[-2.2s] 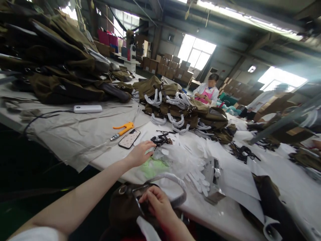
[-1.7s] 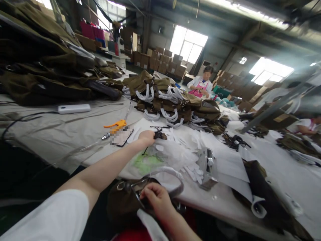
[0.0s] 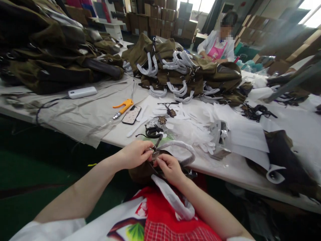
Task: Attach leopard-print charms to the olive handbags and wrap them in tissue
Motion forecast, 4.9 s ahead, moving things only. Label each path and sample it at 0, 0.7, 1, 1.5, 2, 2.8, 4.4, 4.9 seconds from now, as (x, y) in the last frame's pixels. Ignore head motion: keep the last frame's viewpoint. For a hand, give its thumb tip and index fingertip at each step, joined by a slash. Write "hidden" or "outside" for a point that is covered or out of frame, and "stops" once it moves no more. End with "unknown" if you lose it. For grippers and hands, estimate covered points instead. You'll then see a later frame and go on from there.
olive handbag with white-wrapped handles: (152, 170) (149, 171) (151, 169) (150, 169) (151, 170) (152, 170) (150, 178) (152, 176)
left hand: (151, 151)/(152, 156) (146, 156)/(150, 153) (147, 150)/(149, 150) (148, 152)/(150, 152) (152, 156)/(152, 160) (154, 161)/(155, 165) unknown
right hand: (158, 160)/(155, 167) (154, 163)/(151, 170) (154, 157)/(153, 156) (156, 155)/(155, 158) (156, 160)/(154, 161) (155, 163)/(153, 166) (154, 196)/(158, 198) (155, 194)/(159, 198)

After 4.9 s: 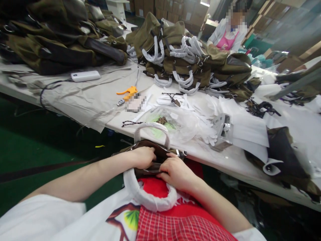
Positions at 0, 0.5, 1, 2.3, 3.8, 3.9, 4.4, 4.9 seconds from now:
olive handbag with white-wrapped handles: (154, 161) (164, 155) (170, 155) (174, 152) stops
leopard-print charm with black braided cord: (154, 122) (154, 122) (154, 122) (184, 157) (184, 155) (185, 156) (190, 155) (197, 168)
left hand: (155, 164)/(154, 165) (149, 150)/(159, 143) (163, 140)/(159, 141) (180, 152)/(181, 153) (178, 156)/(177, 156) (176, 156)/(180, 152) (189, 152)/(183, 155) (187, 152)/(184, 156)
right hand: (158, 176)/(161, 179) (176, 154)/(177, 160) (208, 144)/(204, 145) (185, 163)/(188, 146) (187, 157)/(185, 158) (187, 157)/(185, 158) (191, 156)/(186, 158) (190, 152)/(188, 157)

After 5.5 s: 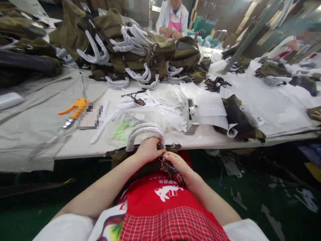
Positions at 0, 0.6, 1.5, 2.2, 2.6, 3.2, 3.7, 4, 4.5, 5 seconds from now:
leopard-print charm with black braided cord: (171, 169) (163, 162) (163, 162) (161, 164) (166, 162) hidden hidden hidden (166, 165) (164, 164)
left hand: (164, 150)/(160, 149) (161, 137)/(155, 141) (153, 144)/(149, 148) (153, 143)/(150, 146) (161, 152)/(157, 158) (180, 145)/(178, 134) (180, 145)/(181, 132) (183, 160)/(184, 146) (161, 160)/(157, 168) (161, 160)/(157, 166)
right hand: (164, 157)/(165, 160) (159, 149)/(158, 151) (160, 146)/(158, 152) (162, 164)/(160, 160) (199, 142)/(199, 137) (205, 137)/(203, 138) (220, 142)/(216, 142) (203, 149)/(200, 149) (181, 151)/(178, 152) (173, 162)/(170, 156)

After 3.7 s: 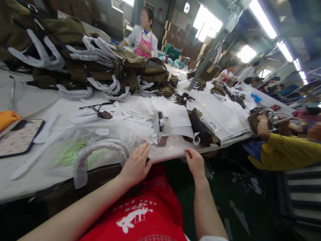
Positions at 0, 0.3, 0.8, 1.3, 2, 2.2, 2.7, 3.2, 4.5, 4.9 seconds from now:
olive handbag with white-wrapped handles: (93, 187) (93, 187) (101, 185) (100, 188) (99, 187) (99, 187) (96, 186) (90, 191) stops
leopard-print charm with black braided cord: hidden hidden (133, 187) (133, 186) (135, 186) (136, 187) (131, 185) (128, 182) (125, 188) (125, 188)
left hand: (150, 160)/(150, 145) (151, 177)/(152, 161) (128, 182)/(122, 194) (128, 182)/(123, 191) (131, 181)/(130, 184) (137, 179)/(140, 175) (128, 182)/(129, 186) (117, 176)/(117, 172) (121, 185)/(125, 183) (124, 186)/(125, 184)
right hand: (187, 151)/(185, 151) (172, 161)/(169, 161) (151, 167)/(149, 167) (145, 180)/(142, 174) (149, 173)/(147, 178) (139, 188)/(138, 195) (135, 184)/(130, 177) (139, 174)/(137, 179) (136, 182)/(133, 185) (134, 181)/(131, 183)

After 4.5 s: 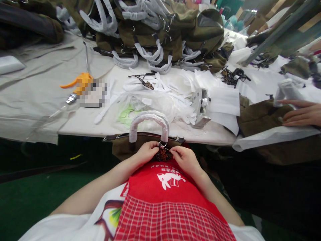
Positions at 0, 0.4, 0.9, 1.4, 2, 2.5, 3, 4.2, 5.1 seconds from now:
right hand: (172, 152)/(169, 154) (171, 151)/(167, 152) (169, 149)/(166, 150) (167, 150)/(164, 151) (166, 150)/(163, 150) (165, 148)/(162, 151) (163, 151)/(162, 154) (167, 151)/(165, 151) (164, 152)/(161, 147)

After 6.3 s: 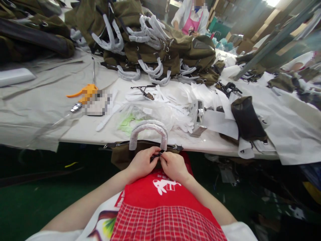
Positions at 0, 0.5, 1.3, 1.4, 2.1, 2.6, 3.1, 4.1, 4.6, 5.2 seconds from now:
leopard-print charm with black braided cord: (159, 158) (159, 158) (157, 159) (157, 159) (157, 160) (161, 157) (162, 157) (166, 163) (165, 163) (158, 156)
left hand: (158, 158)/(162, 152) (158, 151)/(161, 152) (157, 150)/(155, 144) (155, 150)/(155, 145) (158, 155)/(158, 151) (160, 153)/(161, 150) (162, 150)/(159, 148) (166, 163)/(167, 168) (165, 165)/(163, 170) (153, 148)/(155, 150)
right hand: (162, 158)/(162, 162) (163, 155)/(162, 158) (163, 156)/(163, 157) (163, 156)/(163, 157) (165, 154)/(163, 158) (165, 150)/(163, 153) (171, 155)/(168, 154) (167, 166)/(163, 165) (164, 169)/(167, 172) (172, 156)/(171, 154)

